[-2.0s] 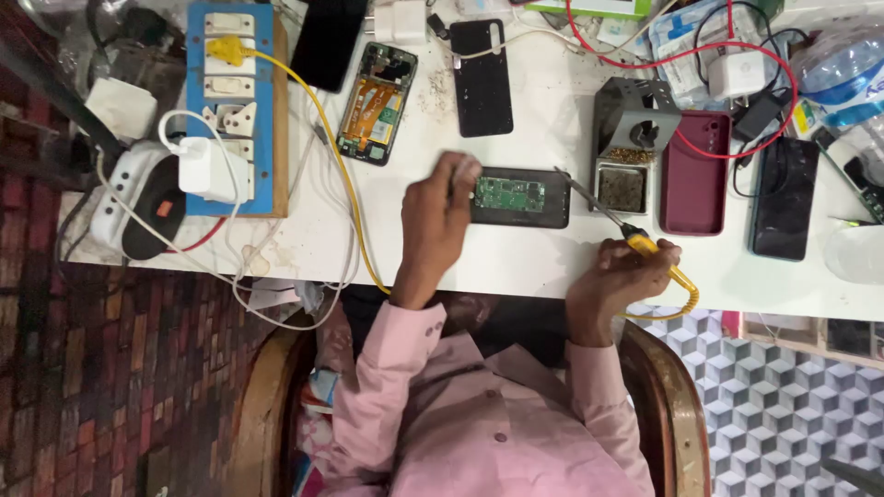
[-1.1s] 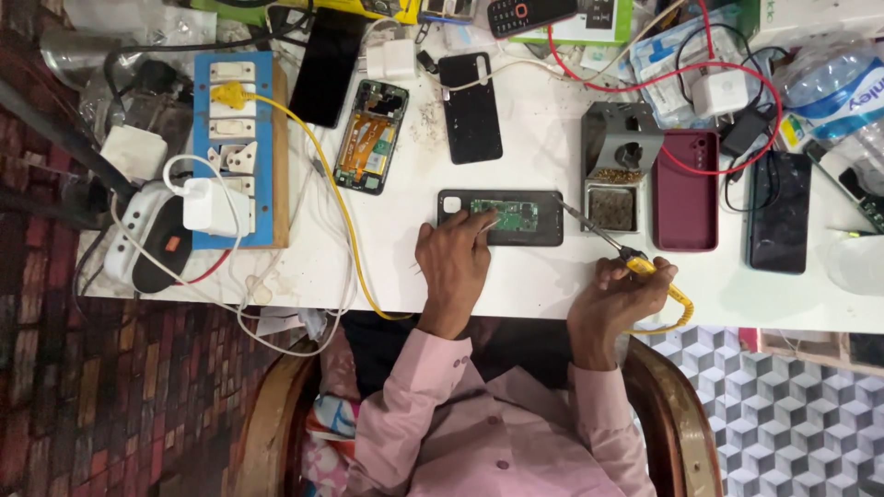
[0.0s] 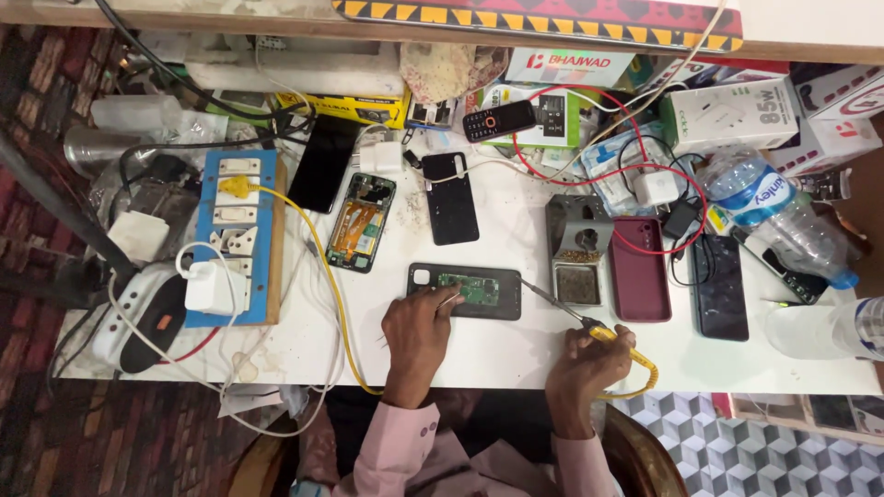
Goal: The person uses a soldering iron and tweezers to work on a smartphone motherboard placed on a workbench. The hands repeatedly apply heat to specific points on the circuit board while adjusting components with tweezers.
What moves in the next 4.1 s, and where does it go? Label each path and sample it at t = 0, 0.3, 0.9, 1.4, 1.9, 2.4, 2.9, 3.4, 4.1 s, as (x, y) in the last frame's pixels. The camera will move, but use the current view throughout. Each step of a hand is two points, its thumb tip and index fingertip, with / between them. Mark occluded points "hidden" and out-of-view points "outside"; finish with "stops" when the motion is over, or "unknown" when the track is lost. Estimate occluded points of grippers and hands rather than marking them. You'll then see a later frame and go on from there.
yellow soldering iron: (597, 330) (598, 329) (595, 329) (579, 322) (573, 321) stops
metal tweezers: (449, 300) (447, 300) (439, 315) stops
left hand: (457, 296)/(459, 284) (462, 303)/(456, 287) (452, 309)/(458, 288) (446, 314)/(459, 289) (454, 311)/(461, 288) (453, 313)/(459, 283) (457, 313)/(459, 288) stops
right hand: (634, 335)/(614, 325) (635, 333)/(612, 326) (631, 332)/(617, 337) (615, 318)/(602, 327) (601, 312)/(589, 323) stops

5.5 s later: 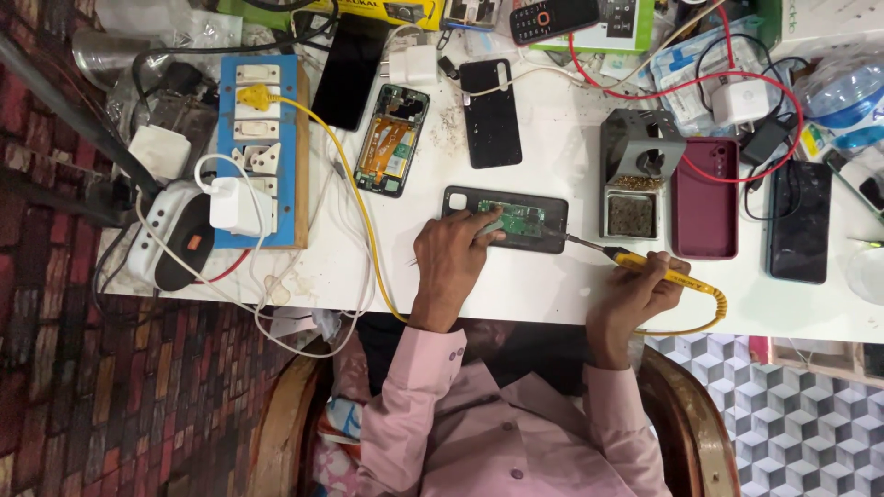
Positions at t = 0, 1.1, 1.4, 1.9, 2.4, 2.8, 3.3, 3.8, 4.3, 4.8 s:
right hand: (667, 253)/(651, 262) (643, 239)/(627, 249) (648, 242)/(633, 247) (647, 241)/(635, 247) (653, 246)/(637, 256) (664, 250)/(646, 258) (656, 246)/(637, 256) (656, 247)/(636, 260) (664, 254)/(648, 260) (664, 252)/(648, 257)

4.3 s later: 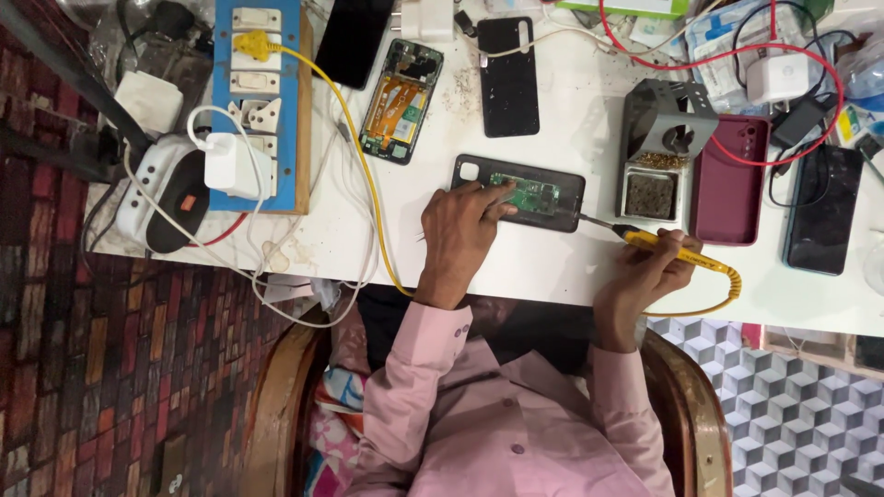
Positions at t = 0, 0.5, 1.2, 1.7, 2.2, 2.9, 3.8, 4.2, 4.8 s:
metal tweezers: (492, 204) (491, 204) (490, 202) hidden hidden (457, 162) (484, 166) (481, 176) (471, 176)
left hand: (511, 204)/(511, 186) (514, 204)/(511, 185) (510, 203)/(507, 183) (510, 204)/(508, 186) (513, 200)/(512, 180) (461, 144)/(481, 132) (472, 143)/(494, 147) (475, 161)/(492, 161) (460, 158)/(478, 160)

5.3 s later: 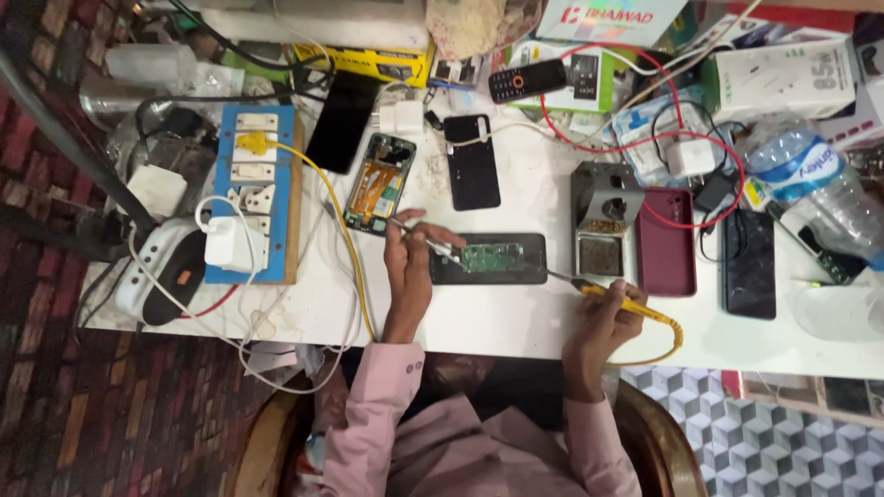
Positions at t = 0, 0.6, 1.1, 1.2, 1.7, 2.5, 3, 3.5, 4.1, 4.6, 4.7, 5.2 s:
metal tweezers: (430, 243) (429, 224) (427, 224) (425, 221) (445, 229) (438, 237) (439, 238) (437, 241) (442, 241) (438, 237) (438, 236) (443, 246)
left hand: (418, 228)/(426, 215) (415, 206)/(433, 204) (407, 203)/(427, 205) (404, 202)/(422, 203) (431, 204)/(451, 204) (428, 222)/(436, 222) (430, 226)/(443, 226) (429, 227)/(437, 226) (428, 225)/(439, 226) (436, 228)/(444, 226) (432, 227)/(443, 227) (426, 224)/(438, 224)

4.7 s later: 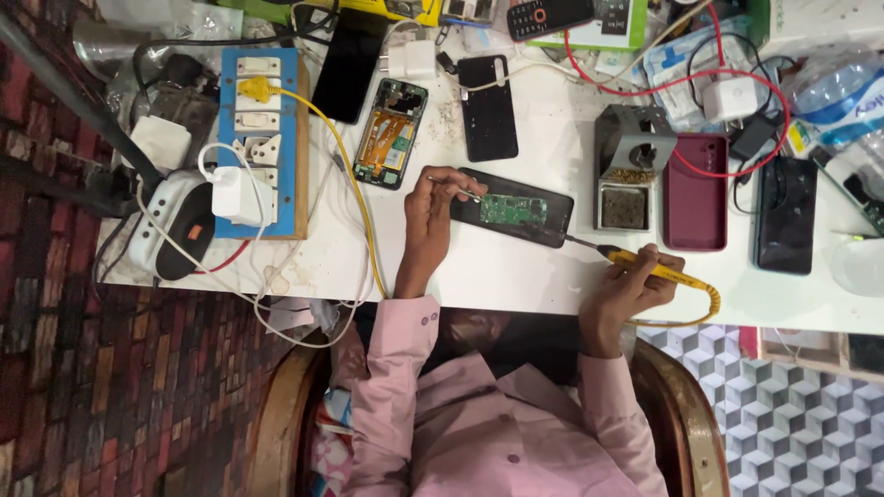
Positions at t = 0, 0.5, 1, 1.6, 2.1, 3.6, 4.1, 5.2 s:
metal tweezers: (457, 189) (463, 200) (455, 198) (458, 219) (474, 215) (425, 245) (426, 231) (434, 222)
left hand: (451, 179)/(463, 180) (446, 176)/(458, 177) (439, 179)/(455, 181) (414, 190)/(432, 192) (484, 191)/(494, 197) (488, 244)/(479, 239) (486, 240)/(477, 220) (485, 211)/(469, 191)

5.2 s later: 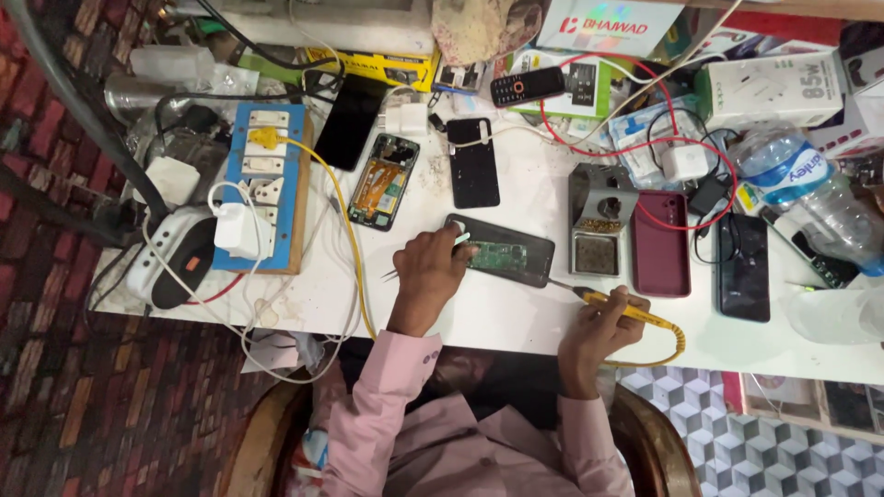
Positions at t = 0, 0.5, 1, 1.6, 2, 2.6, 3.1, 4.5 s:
yellow soldering iron: (594, 297) (592, 293) (593, 294) (594, 294) (597, 292) (596, 293) (597, 293) (580, 277)
metal tweezers: (425, 257) (422, 268) (447, 243) (463, 244) (453, 239) stops
left hand: (473, 248)/(458, 230) (471, 276)/(452, 246) (454, 230)/(464, 221) (460, 225)/(477, 233) (451, 238)/(466, 233) (453, 226)/(468, 221) (454, 225)/(467, 219) (461, 229)/(468, 232)
right hand: (625, 288)/(613, 297) (622, 283)/(610, 293) (622, 284)/(612, 293) (624, 284)/(613, 293) (624, 288)/(614, 296) (625, 286)/(614, 296) (628, 286)/(617, 295) (609, 269)/(598, 282)

